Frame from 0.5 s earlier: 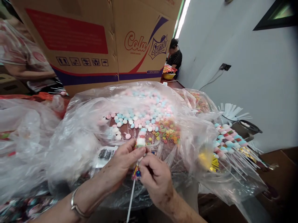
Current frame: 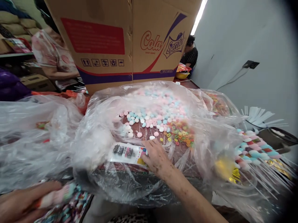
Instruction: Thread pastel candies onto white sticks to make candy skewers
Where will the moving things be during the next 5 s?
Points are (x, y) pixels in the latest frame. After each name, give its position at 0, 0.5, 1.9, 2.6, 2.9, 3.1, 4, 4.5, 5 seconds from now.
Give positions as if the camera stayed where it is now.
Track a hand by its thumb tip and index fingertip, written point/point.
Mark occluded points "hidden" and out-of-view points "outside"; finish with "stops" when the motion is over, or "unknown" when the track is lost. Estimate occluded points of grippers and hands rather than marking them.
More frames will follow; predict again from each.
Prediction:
pastel candy skewer with pink tip: hidden hidden hidden hidden (297, 149) (237, 139) (177, 155) (175, 154) (171, 154)
pastel candy skewer with white end: hidden hidden hidden hidden (268, 139) (217, 132) (174, 145) stops
pastel candy skewer with blue tip: hidden hidden hidden hidden (255, 136) (207, 135) (166, 144) stops
printed clear candy wrapper: (129, 153) (130, 156) (149, 160) (150, 160) (149, 161) (146, 161) (142, 159) (141, 157) (141, 157)
right hand: (145, 152)/(141, 148) (147, 144)/(143, 146) (260, 170)/(260, 170) (254, 170)/(252, 173) (289, 171)/(284, 169) (236, 162)/(228, 157) (201, 157)/(194, 155) (204, 161)/(195, 158) (202, 163)/(195, 162)

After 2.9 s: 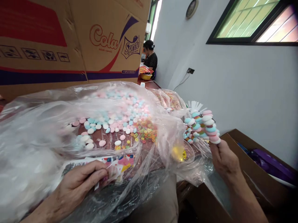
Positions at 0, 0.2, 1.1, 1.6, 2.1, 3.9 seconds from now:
pastel candy skewer with pink tip: (210, 127) (181, 129) (139, 155) (137, 155) (134, 157) (117, 183)
pastel candy skewer with white end: (197, 124) (168, 126) (137, 146) stops
pastel candy skewer with blue tip: (191, 123) (161, 130) (133, 152) stops
printed clear candy wrapper: (108, 173) (105, 174) (100, 174) (99, 172) (100, 171) (106, 188)
left hand: (107, 171)/(108, 181) (104, 172)/(103, 186) (100, 169)/(100, 181) (99, 168)/(98, 182) (100, 166)/(98, 181) (114, 196)/(116, 193)
right hand: (209, 143)/(207, 142) (181, 147)/(177, 144) (159, 151)/(153, 150) (160, 154)/(154, 153) (159, 156)/(154, 157) (142, 169)/(140, 177)

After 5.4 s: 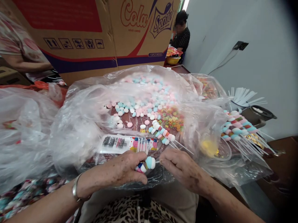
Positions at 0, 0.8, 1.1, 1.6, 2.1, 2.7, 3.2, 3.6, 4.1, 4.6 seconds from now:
pastel candy skewer with pink tip: (143, 166) (141, 166) (140, 169) (140, 167) (140, 169) (137, 164) (133, 176) (130, 183) (130, 185) (132, 166)
printed clear candy wrapper: (138, 168) (135, 169) (140, 169) (140, 167) (140, 169) (137, 164) (133, 176) (130, 183) (130, 185) (132, 166)
left hand: (149, 185)/(142, 172) (145, 193)/(138, 177) (152, 189)/(144, 174) (152, 184)/(142, 172) (149, 185)/(144, 174) (146, 146)/(145, 163) (149, 157)/(147, 161) (149, 166)/(148, 176) (154, 176)/(145, 182) (148, 163)/(143, 174)
right hand: (162, 157)/(164, 168) (162, 157)/(164, 166) (156, 163)/(157, 173) (152, 161)/(155, 169) (147, 165)/(150, 173) (151, 153)/(149, 147) (146, 159)/(146, 154) (153, 158)/(149, 164) (153, 174)/(150, 173) (231, 141)/(224, 140)

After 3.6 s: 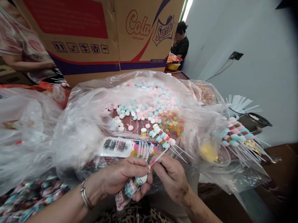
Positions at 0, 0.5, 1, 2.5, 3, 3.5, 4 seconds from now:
pastel candy skewer with pink tip: (132, 187) (131, 190) (134, 170) (141, 177) (146, 177) (142, 171) (131, 180)
printed clear candy wrapper: (132, 187) (131, 190) (134, 170) (141, 177) (146, 177) (142, 171) (131, 180)
gold twist tie: hidden hidden hidden (222, 142) (157, 157) (148, 149) hidden
left hand: (151, 170)/(150, 181) (155, 180)/(146, 187) (149, 167)/(144, 178) (155, 168)/(148, 175) (160, 161)/(154, 163) (153, 154)/(149, 158) (151, 174)/(151, 175)
right hand: (154, 162)/(150, 168) (154, 178)/(151, 177) (230, 147)/(223, 146) (233, 144)/(227, 145) (163, 157)/(163, 169) (156, 160)/(151, 159) (155, 172)/(150, 168)

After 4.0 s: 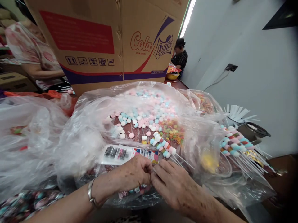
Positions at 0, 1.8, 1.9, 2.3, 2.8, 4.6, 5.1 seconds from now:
printed clear candy wrapper: hidden (123, 157) (123, 156) (139, 159) (142, 159) (141, 159) (138, 158)
right hand: (156, 181)/(151, 177) (139, 146)/(134, 146) (139, 147)/(133, 148) (147, 155)/(147, 162) (164, 152)/(163, 157) unknown

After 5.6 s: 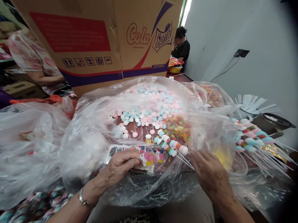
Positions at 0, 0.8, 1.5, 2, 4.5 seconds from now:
pastel candy skewer with white end: (173, 143) (165, 167) (161, 159) (160, 162) (144, 177)
printed clear candy wrapper: (142, 158) (141, 164) (137, 164) (136, 163) (138, 178)
left hand: (140, 160)/(144, 164) (139, 164)/(140, 173) (138, 169)/(132, 175) (136, 169)/(129, 172) (149, 197)/(144, 187)
right hand: (191, 157)/(188, 159) (192, 167)/(184, 163) (187, 157)/(183, 158) (185, 161)/(179, 161) (161, 174)/(163, 181)

